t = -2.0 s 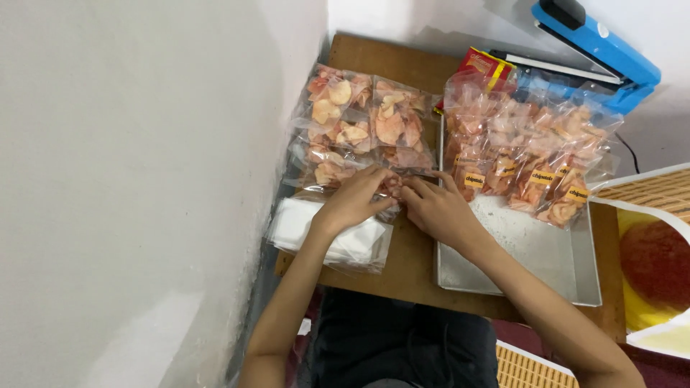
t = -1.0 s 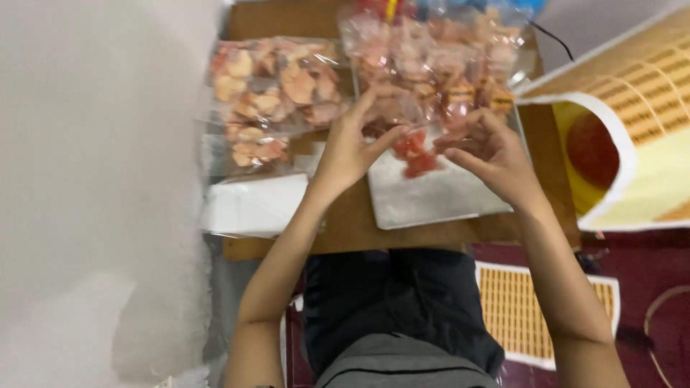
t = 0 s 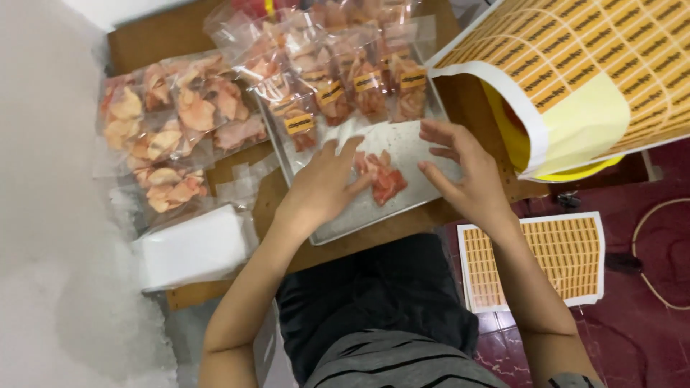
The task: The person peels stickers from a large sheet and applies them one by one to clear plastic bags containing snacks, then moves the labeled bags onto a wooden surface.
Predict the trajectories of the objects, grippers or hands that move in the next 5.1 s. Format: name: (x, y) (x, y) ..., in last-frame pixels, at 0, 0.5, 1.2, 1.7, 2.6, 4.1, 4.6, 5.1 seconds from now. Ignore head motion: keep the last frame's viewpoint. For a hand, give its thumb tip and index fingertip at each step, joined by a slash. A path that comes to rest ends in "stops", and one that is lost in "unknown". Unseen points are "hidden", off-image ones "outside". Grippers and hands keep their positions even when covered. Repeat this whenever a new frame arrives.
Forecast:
clear bag of chips: (379, 172) (379, 172) (379, 172) (379, 172) (379, 172) (386, 179) (392, 178) (368, 144)
large sheet of orange stickers: (582, 70) (625, 79) (655, 48) (646, 60) (654, 24) outside stops
orange label sticker: hidden hidden (608, 89) (618, 99) (644, 65) (384, 125) (384, 135) (407, 85)
left hand: (375, 176)/(359, 139) (541, 150)/(506, 104) (593, 107)/(593, 111) (625, 122)/(557, 139) (634, 91)/(602, 123) (382, 182)/(377, 161) (394, 190)/(375, 151) (374, 169)/(369, 110)
right hand: (421, 162)/(425, 122) (555, 146)/(559, 137) (583, 119)/(603, 97) (592, 124)/(622, 98) (649, 72)/(646, 67) (394, 131)/(386, 128) (389, 147)/(389, 139) (418, 98)/(420, 52)

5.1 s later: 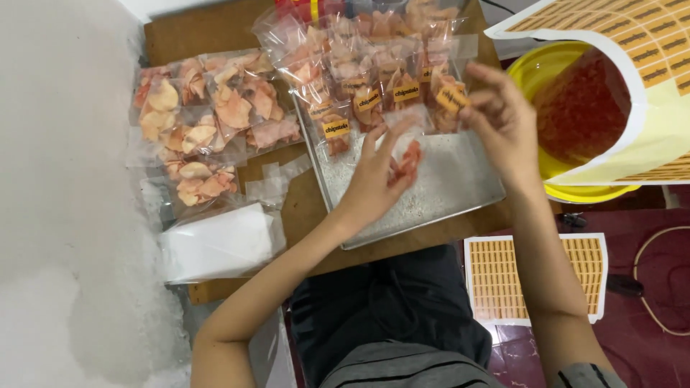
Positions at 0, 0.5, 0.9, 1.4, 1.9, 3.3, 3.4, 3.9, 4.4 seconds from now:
clear bag of chips: (405, 153) (348, 109) (323, 99) (327, 104) (329, 107) (331, 110) (332, 110) (327, 108) (326, 106)
orange label sticker: (453, 98) (396, 78) (360, 103) (366, 110) (361, 110) (351, 128) stops
left hand: (411, 178)/(415, 121) (361, 122)/(327, 74) (340, 127)/(325, 92) (368, 140)/(342, 95) (369, 143)/(353, 100) (363, 153)/(345, 90) (365, 152)/(345, 89) (366, 150)/(343, 89) (351, 131)/(345, 94)
right hand: (462, 112)/(471, 68) (390, 86)/(405, 65) (354, 114)/(356, 91) (368, 104)/(367, 100) (367, 110)/(366, 101) (357, 131)/(355, 101) (360, 129)/(360, 100) (357, 131)/(356, 101) (353, 135)/(351, 103)

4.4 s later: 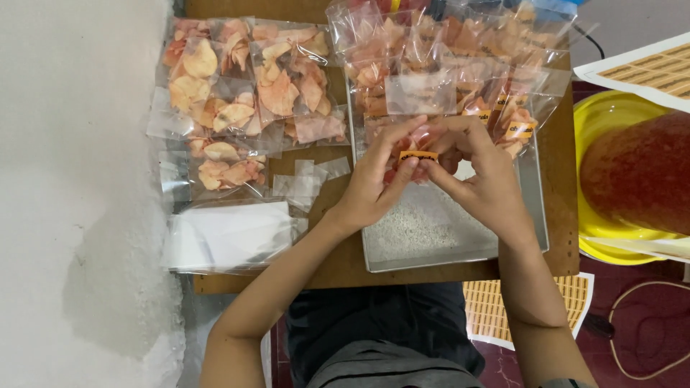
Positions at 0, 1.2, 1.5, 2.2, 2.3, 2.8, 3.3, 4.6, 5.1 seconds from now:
clear bag of chips: (415, 140) (413, 143) (409, 145) (405, 147) (405, 146) (404, 144) (407, 146) (375, 220) (391, 219)
orange label sticker: (418, 156) (415, 157) (412, 159) (408, 162) (409, 160) (408, 160) (410, 163) (378, 210) (390, 209)
left hand: (415, 157)/(421, 116) (411, 158)/(417, 124) (409, 160)/(415, 126) (388, 157)/(403, 121) (389, 157)/(402, 120) (384, 154)/(400, 121) (391, 157)/(404, 120) (381, 137)/(433, 145) (380, 135)/(416, 157)
right hand: (419, 163)/(429, 130) (421, 166)/(426, 121) (419, 166)/(433, 116) (425, 155)/(442, 110) (426, 153)/(444, 110) (432, 149)/(448, 108) (418, 162)/(439, 111) (379, 198)/(376, 182) (394, 194)/(395, 182)

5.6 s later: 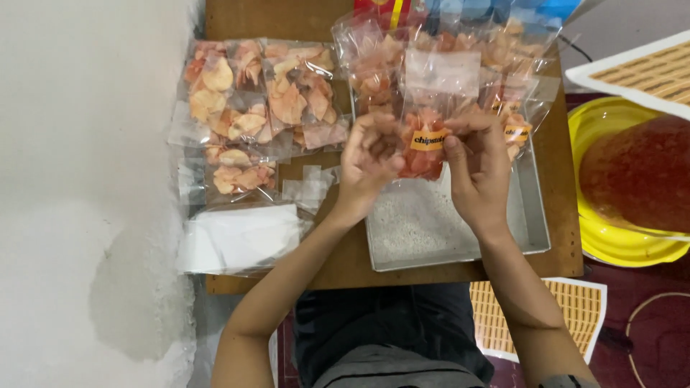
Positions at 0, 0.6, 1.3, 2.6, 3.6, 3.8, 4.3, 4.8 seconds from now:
clear bag of chips: (429, 127) (416, 133) (420, 129) (431, 127) (431, 127) (426, 127) (428, 111) (428, 111)
orange label sticker: (429, 140) (416, 146) (421, 140) (432, 134) (430, 135) (425, 140) (419, 145) (414, 150)
left hand: (406, 160)/(387, 111) (412, 150)/(395, 119) (394, 140)/(388, 124) (397, 162)/(390, 131) (408, 148)/(396, 132) (405, 138)/(395, 127) (429, 179)/(431, 151) (266, 194)/(316, 155)
right hand: (455, 132)/(451, 123) (431, 141)/(440, 117) (437, 137)/(449, 108) (433, 156)/(441, 122) (419, 150)/(436, 125) (413, 148)/(426, 124) (408, 155)/(409, 136) (344, 162)/(338, 140)

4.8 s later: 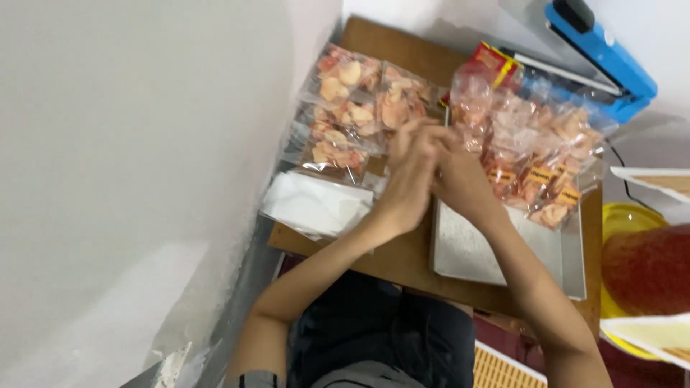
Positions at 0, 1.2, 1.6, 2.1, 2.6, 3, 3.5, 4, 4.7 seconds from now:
clear bag of chips: (339, 152) (333, 147) (339, 147) (404, 152) (496, 176) (521, 194) (507, 195) (508, 198) (506, 203)
left hand: (428, 151)/(455, 144) (322, 141)/(326, 136) (309, 138)/(327, 132) (353, 147)/(358, 131) (513, 183)/(513, 143) (553, 181)/(531, 148) (522, 182)/(527, 153) (534, 189)/(542, 156) (523, 195)/(530, 162)
right hand: (427, 177)/(428, 158) (337, 180)/(336, 135) (343, 178)/(339, 128) (397, 186)/(404, 139) (484, 206)/(515, 150) (558, 189)/(581, 141) (552, 191)/(570, 149) (545, 186)/(563, 147) (546, 182)/(560, 150)

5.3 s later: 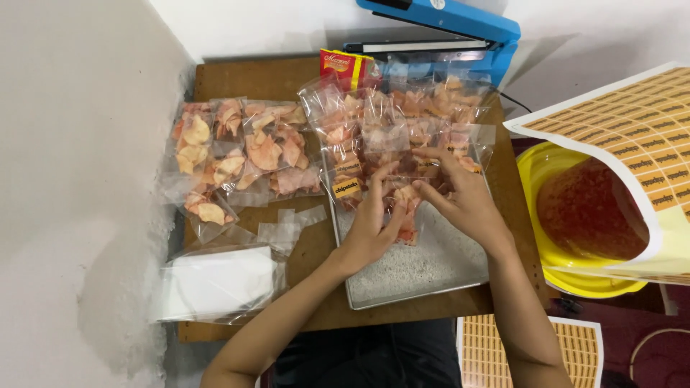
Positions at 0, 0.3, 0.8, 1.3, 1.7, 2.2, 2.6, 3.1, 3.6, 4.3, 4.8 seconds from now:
large sheet of orange stickers: (638, 149) (638, 149) (638, 149) (638, 149) (650, 175) (620, 173) (623, 171) (616, 181) (613, 185) (615, 183) (641, 189)
clear bag of chips: (404, 207) (406, 220) (414, 235) stops
orange label sticker: hidden hidden hidden hidden hidden (676, 235) (676, 235) (676, 235) (676, 235) (669, 238) outside
left hand: (403, 203)/(395, 162) (415, 217)/(404, 171) (430, 233)/(424, 185) (608, 275)/(588, 222) outside/(679, 289) (644, 247)/(626, 235) (651, 251)/(632, 221) (650, 250)/(625, 212) (658, 253)/(628, 214) (655, 261)/(628, 220) (635, 248)/(591, 197)
right hand: (415, 185)/(414, 150) (419, 186)/(416, 156) (449, 202)/(448, 177) (626, 265)/(636, 253) outside (682, 258)/outside (657, 256)/(683, 236) (650, 252)/(668, 247) (658, 256)/(673, 254) (671, 250)/(668, 251) outside

